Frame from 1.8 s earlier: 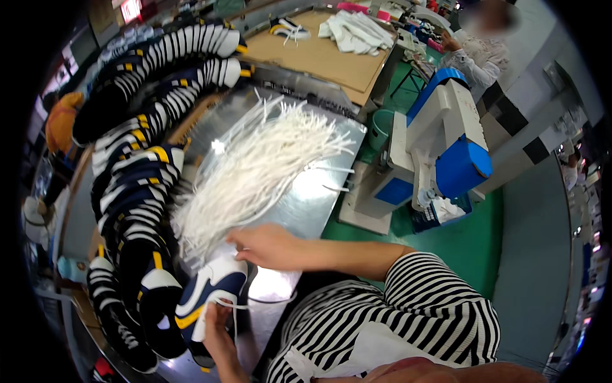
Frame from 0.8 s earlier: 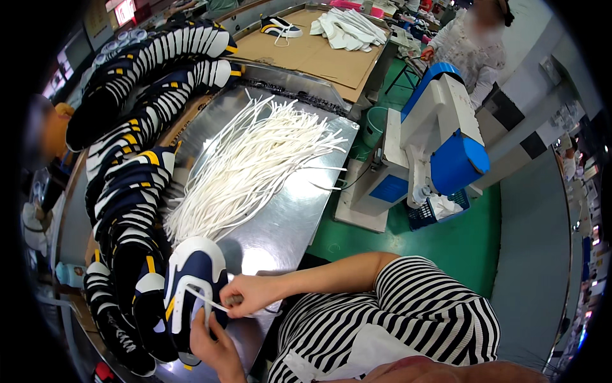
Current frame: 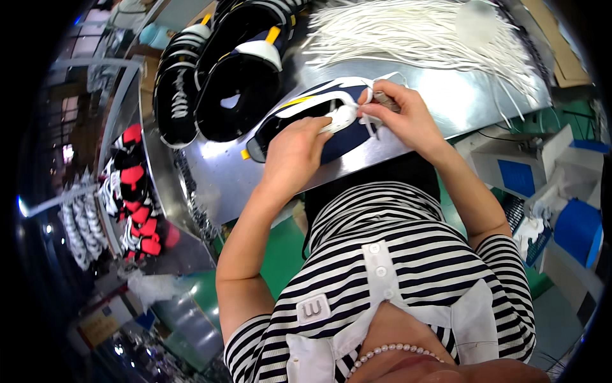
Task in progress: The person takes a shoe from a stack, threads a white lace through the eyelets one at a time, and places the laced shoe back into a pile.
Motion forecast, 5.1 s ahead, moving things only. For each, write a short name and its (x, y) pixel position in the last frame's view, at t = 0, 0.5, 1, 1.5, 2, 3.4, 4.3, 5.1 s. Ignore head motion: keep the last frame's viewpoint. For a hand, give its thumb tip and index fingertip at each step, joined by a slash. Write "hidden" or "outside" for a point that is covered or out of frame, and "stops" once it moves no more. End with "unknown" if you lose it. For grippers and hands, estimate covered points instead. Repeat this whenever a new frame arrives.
navy and white shoe upper: (316, 120) (311, 123) (316, 124) (316, 118) (359, 115) (320, 124) (337, 117) (330, 112)
white shoelace: (368, 110) (347, 108) (358, 96) (384, 75) (381, 120) (357, 147) (258, 130) (338, 118)
small metal awl: (384, 100) (361, 94) (372, 131) hidden hidden (394, 92) (413, 88) (382, 87)
left hand: (326, 136)/(326, 122) (343, 123)/(337, 125) (342, 120)/(331, 123) (343, 134)/(344, 120) (340, 148)/(350, 143) (323, 120)/(323, 115) (190, 163)/(188, 157) (317, 113)/(315, 113)
right hand: (361, 110)/(358, 105) (340, 99)/(339, 96) (363, 130)/(366, 127) (350, 126)/(356, 116) (384, 92)/(387, 81) (367, 103)/(388, 101) (389, 98)/(407, 95) (359, 97)/(375, 89)

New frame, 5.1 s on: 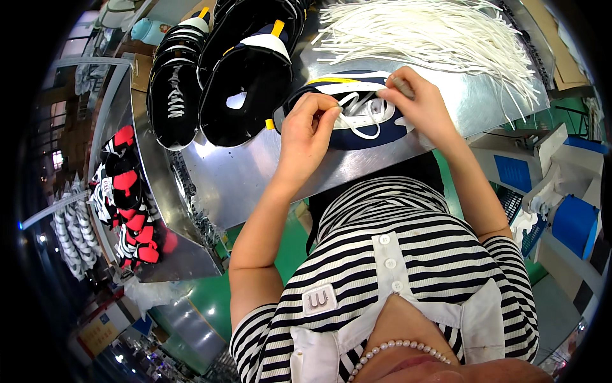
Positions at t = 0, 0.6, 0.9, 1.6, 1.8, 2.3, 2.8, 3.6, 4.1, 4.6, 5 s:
navy and white shoe upper: (349, 110) (349, 111) (344, 110) (359, 113) (348, 108) (346, 112) (348, 116) (344, 120) (342, 128) (345, 118) (342, 115)
white shoelace: (359, 117) (353, 114) (260, 114) (389, 122) (384, 115) (379, 122) (382, 124) (381, 128) (362, 116) (365, 107) (364, 107)
small metal awl: (403, 87) (409, 81) (394, 79) (392, 95) (395, 87) (382, 97) (389, 105) hidden hidden (381, 135) (375, 132)
left hand: (337, 110)/(334, 110) (323, 109)/(328, 106) (156, 158)/(151, 150) (371, 89)/(365, 82) (343, 114)/(339, 106) (359, 103)/(356, 107) (360, 113)/(360, 117) (363, 117)/(358, 109) (296, 166)/(289, 158) (355, 135)/(344, 128) (356, 133)/(345, 125)
right hand: (379, 95)/(393, 89) (389, 81)/(391, 79) (386, 82)/(393, 78) (380, 95)/(376, 97) (379, 89)/(376, 86) (369, 106)/(373, 92) (388, 109)/(386, 107) (371, 89)/(369, 82) (371, 83)/(372, 72) (388, 139)/(386, 126) (380, 132)/(381, 123)

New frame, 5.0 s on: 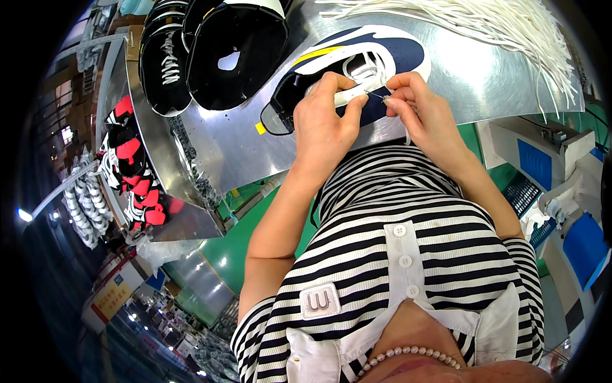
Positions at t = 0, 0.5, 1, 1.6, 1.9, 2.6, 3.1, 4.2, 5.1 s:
navy and white shoe upper: (346, 77) (344, 83) (350, 95) (341, 104) (340, 105) (333, 97) (345, 87) (341, 58) (340, 73)
white shoelace: (373, 69) (379, 87) (384, 97) (372, 102) (374, 101) (369, 107) (373, 89) (379, 60) (379, 64)
small metal awl: (384, 98) (434, 87) (408, 39) (373, 68) (394, 80) (355, 81) (404, 68) (409, 85) (407, 96)
left hand: (362, 97)/(349, 88) (366, 110)/(353, 101) (368, 125)/(358, 113) (351, 93)/(333, 79) (353, 92)/(332, 78) (354, 100)/(340, 82) (335, 82)/(325, 67) (368, 90)/(357, 73) (372, 92)/(353, 80)
right hand: (390, 99)/(393, 88) (408, 98)/(410, 90) (396, 52)/(383, 33) (360, 76)/(356, 67) (382, 83)/(385, 71) (362, 92)/(362, 73) (393, 72)/(396, 59) (386, 101)/(389, 100) (394, 74)/(402, 60)

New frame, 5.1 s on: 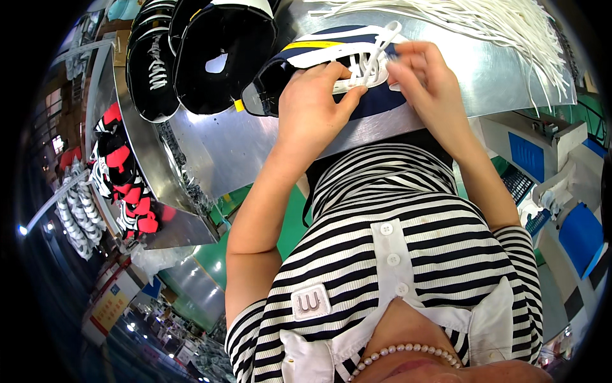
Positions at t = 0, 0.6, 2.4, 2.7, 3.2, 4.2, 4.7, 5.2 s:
navy and white shoe upper: (330, 72) (342, 73) (326, 103) (321, 103) (324, 98) (325, 97) (333, 83) (332, 87)
white shoelace: (370, 62) (367, 63) (353, 103) (359, 102) (352, 108) (344, 99) (340, 89) (354, 83)
small metal awl: (399, 94) (398, 100) (365, 66) hidden hidden (356, 96) (370, 148) (379, 106)
left hand: (363, 90)/(343, 78) (365, 95)/(348, 86) (341, 92)/(308, 68) (343, 90)/(319, 71) (343, 96)/(328, 71) (331, 97)/(317, 71) (323, 65)/(313, 50) (336, 117)/(324, 100)
right hand: (386, 72)/(393, 58) (393, 102)/(398, 99) (343, 80)/(343, 77) (355, 74)/(355, 65) (357, 94)/(359, 78) (354, 96)/(337, 82) (346, 148)/(339, 145) (357, 110)/(362, 107)

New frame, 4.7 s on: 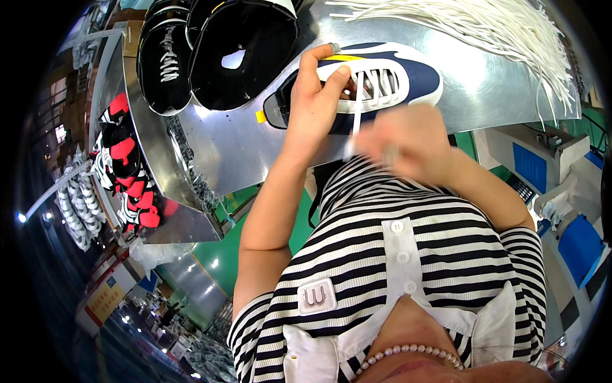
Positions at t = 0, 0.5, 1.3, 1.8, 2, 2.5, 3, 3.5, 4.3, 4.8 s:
navy and white shoe upper: (354, 86) (353, 90) (348, 94) (346, 92) (345, 91) (352, 92) (350, 106) (359, 112) (355, 113) (349, 114)
white shoelace: (365, 94) (374, 89) (374, 90) (370, 89) (371, 88) (372, 88) (379, 101) (383, 113) stops
small metal awl: (390, 153) (397, 112) (406, 116) (390, 113) (393, 117) (400, 85) (407, 55) (422, 79) (408, 76) (417, 75)
left hand: (347, 68)/(336, 53) (356, 120)/(345, 102) (364, 115)/(352, 102) (366, 120)/(354, 104) (366, 115)/(352, 102) (370, 129)/(371, 112) (350, 149)/(340, 138) (374, 123)/(367, 115) (372, 143)/(362, 138) (318, 169)/(299, 159)
right hand: (367, 152)/(361, 148) (376, 115)/(380, 112) (393, 121)/(400, 105) (385, 119)/(391, 110) (387, 123)/(392, 115) (379, 122)/(385, 119) (393, 58)/(399, 46) (411, 86)/(411, 73) (400, 82)/(405, 72) (410, 82)/(410, 70)

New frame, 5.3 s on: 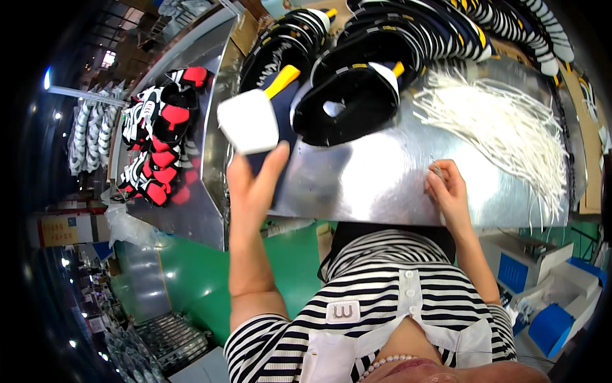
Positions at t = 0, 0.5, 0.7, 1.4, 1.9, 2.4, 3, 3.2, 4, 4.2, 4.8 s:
navy and white shoe upper: (258, 120) (258, 73) (265, 69) stops
white shoelace: (324, 116) (256, 71) (263, 67) stops
small metal awl: (438, 173) (464, 142) (457, 108) (461, 168) (420, 154) (434, 172) (434, 180) (434, 180) hidden hidden (454, 148)
navy and white shoe upper: (345, 105) (345, 105) (355, 105) (363, 177) (360, 179) (382, 160) (381, 164) (380, 165) (380, 200) (372, 156) (361, 157)
white shoelace: hidden hidden hidden (445, 210) (409, 194) (424, 197) (420, 189) (417, 191) (403, 189) (400, 189) (395, 179)
left hand: (278, 147)/(273, 133) (294, 53)/(281, 45) (325, 104)/(324, 101) (312, 171)/(322, 161) (379, 150)/(381, 181) (409, 159)/(414, 158) (408, 167)/(410, 164) (407, 167)/(410, 165) (401, 198)/(406, 197) (390, 168)/(392, 166) (379, 178)/(378, 166)
right hand: (429, 176)/(430, 172) (454, 139)/(457, 131) (451, 106)/(454, 101) (451, 169)/(447, 169) (406, 153)/(403, 152) (420, 167)/(417, 168) (426, 177)/(429, 174) (426, 179)/(427, 177) (417, 177)/(418, 175) (441, 167)/(437, 161) (437, 147)/(436, 145)

